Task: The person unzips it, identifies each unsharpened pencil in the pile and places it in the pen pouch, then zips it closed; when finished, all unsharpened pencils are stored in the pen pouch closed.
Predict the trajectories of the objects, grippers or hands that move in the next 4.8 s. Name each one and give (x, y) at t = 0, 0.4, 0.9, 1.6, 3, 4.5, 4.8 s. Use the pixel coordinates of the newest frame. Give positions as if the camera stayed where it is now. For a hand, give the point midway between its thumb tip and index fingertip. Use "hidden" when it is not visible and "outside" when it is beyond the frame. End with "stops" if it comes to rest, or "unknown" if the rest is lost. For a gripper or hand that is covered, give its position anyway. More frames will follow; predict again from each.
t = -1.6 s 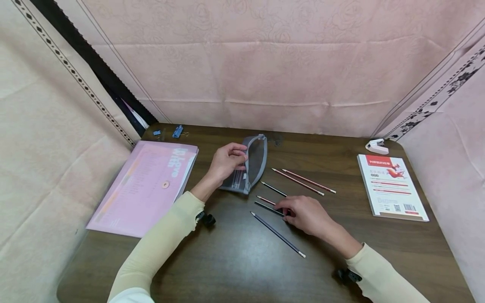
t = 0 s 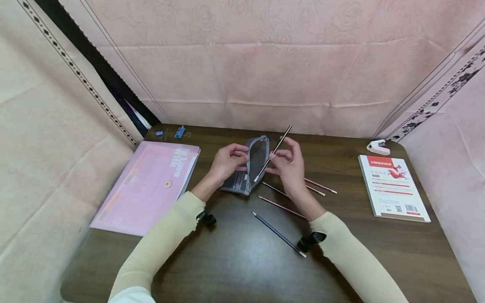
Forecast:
gray mesh zippered pen pouch: (250, 167) (251, 166) (252, 167) (251, 168) (251, 166) (255, 159) (254, 158)
black unsharpened pencil: (273, 153) (265, 159) (261, 162) (258, 162) hidden hidden hidden
left hand: (246, 153) (247, 153) (248, 153) (248, 153) (247, 153) (245, 186) (243, 185)
right hand: (274, 148) (263, 156) (258, 157) (256, 159) (251, 186) stops

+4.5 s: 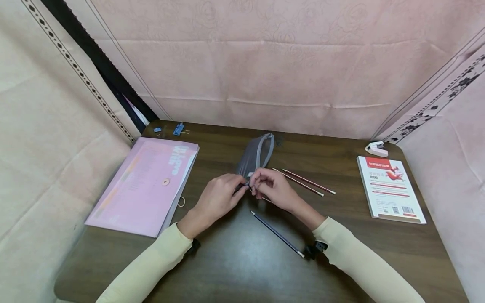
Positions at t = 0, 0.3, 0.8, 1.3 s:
gray mesh zippered pen pouch: (255, 159) (254, 157) (257, 162) (249, 170)
left hand: (245, 186) (243, 184) (244, 190) (239, 204)
right hand: (251, 185) (249, 187) (254, 181) (269, 149)

